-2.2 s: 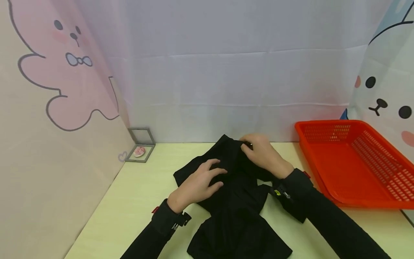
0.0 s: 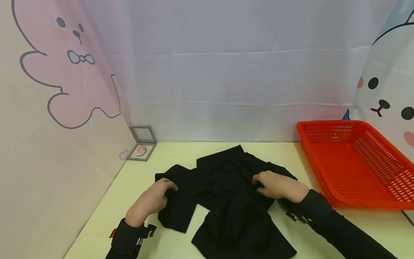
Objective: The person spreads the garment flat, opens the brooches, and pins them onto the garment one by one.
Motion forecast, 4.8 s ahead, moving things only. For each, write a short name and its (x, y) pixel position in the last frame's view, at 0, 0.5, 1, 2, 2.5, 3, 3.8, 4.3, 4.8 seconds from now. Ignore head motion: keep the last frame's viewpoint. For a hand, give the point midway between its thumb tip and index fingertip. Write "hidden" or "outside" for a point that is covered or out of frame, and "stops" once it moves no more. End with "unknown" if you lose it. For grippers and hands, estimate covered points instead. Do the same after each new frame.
black button-up shirt: (228, 200) (226, 199) (227, 196) (221, 193) (217, 191) (215, 187) (219, 189) (220, 196) (218, 199)
left hand: (168, 193) (196, 188) (226, 213) (202, 195) (218, 199) (230, 203) (209, 179) (212, 164) (219, 176)
right hand: (255, 189) (248, 172) (254, 175) (245, 182) (232, 154) (226, 138) (226, 148) (220, 163) (216, 176)

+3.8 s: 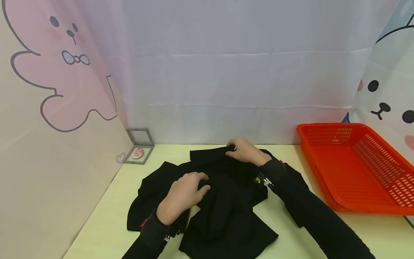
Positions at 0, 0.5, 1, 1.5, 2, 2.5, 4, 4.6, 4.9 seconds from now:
black button-up shirt: (219, 194) (220, 202) (218, 205) (218, 208) (216, 210) (213, 206) (221, 200) (219, 203) (218, 203)
left hand: (209, 184) (212, 168) (219, 180) (221, 189) (222, 192) (206, 186) (205, 154) (231, 203) (217, 193)
right hand: (226, 151) (220, 167) (216, 181) (213, 169) (201, 171) (222, 166) (245, 128) (240, 149) (249, 158)

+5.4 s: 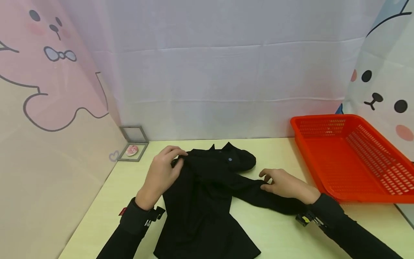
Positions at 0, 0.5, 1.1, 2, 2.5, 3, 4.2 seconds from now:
left hand: (184, 158) (164, 172) (194, 183) (243, 196) (256, 208) (244, 220) (187, 188)
right hand: (260, 183) (277, 194) (279, 203) (270, 196) (262, 203) (257, 213) (251, 224)

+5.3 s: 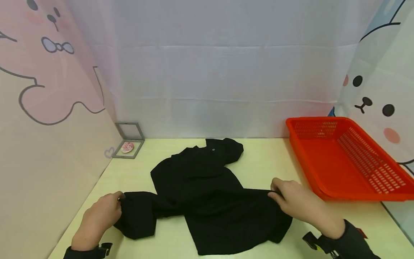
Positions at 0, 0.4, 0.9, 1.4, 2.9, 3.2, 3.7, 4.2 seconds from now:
black button-up shirt: (204, 198) (205, 199) (206, 198) (201, 195) (190, 188) (191, 189) (192, 190) (197, 196)
right hand: (268, 197) (245, 215) (224, 258) (254, 227) (229, 215) (225, 230) (244, 233) (260, 197)

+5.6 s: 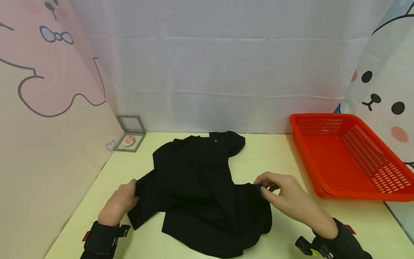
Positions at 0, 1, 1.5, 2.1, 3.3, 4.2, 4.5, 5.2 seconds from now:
black button-up shirt: (201, 194) (203, 188) (195, 183) (196, 184) (202, 172) (197, 192) stops
right hand: (257, 187) (254, 158) (219, 197) (231, 205) (276, 157) (251, 233) (256, 224) (232, 162)

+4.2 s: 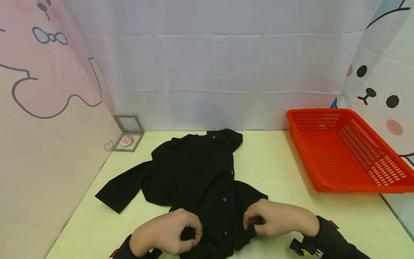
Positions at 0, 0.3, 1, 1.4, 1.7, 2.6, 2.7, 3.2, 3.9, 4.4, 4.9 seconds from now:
black button-up shirt: (196, 190) (196, 191) (197, 191) (197, 192) (200, 192) (205, 193) stops
left hand: (196, 241) (200, 227) (201, 216) (204, 214) (200, 210) (195, 192) (195, 196) (192, 193) (179, 195) (187, 205) (194, 206)
right hand: (250, 229) (255, 219) (231, 159) (229, 162) (233, 174) (239, 187) (239, 178) (235, 176) (243, 149) (244, 157) (235, 148)

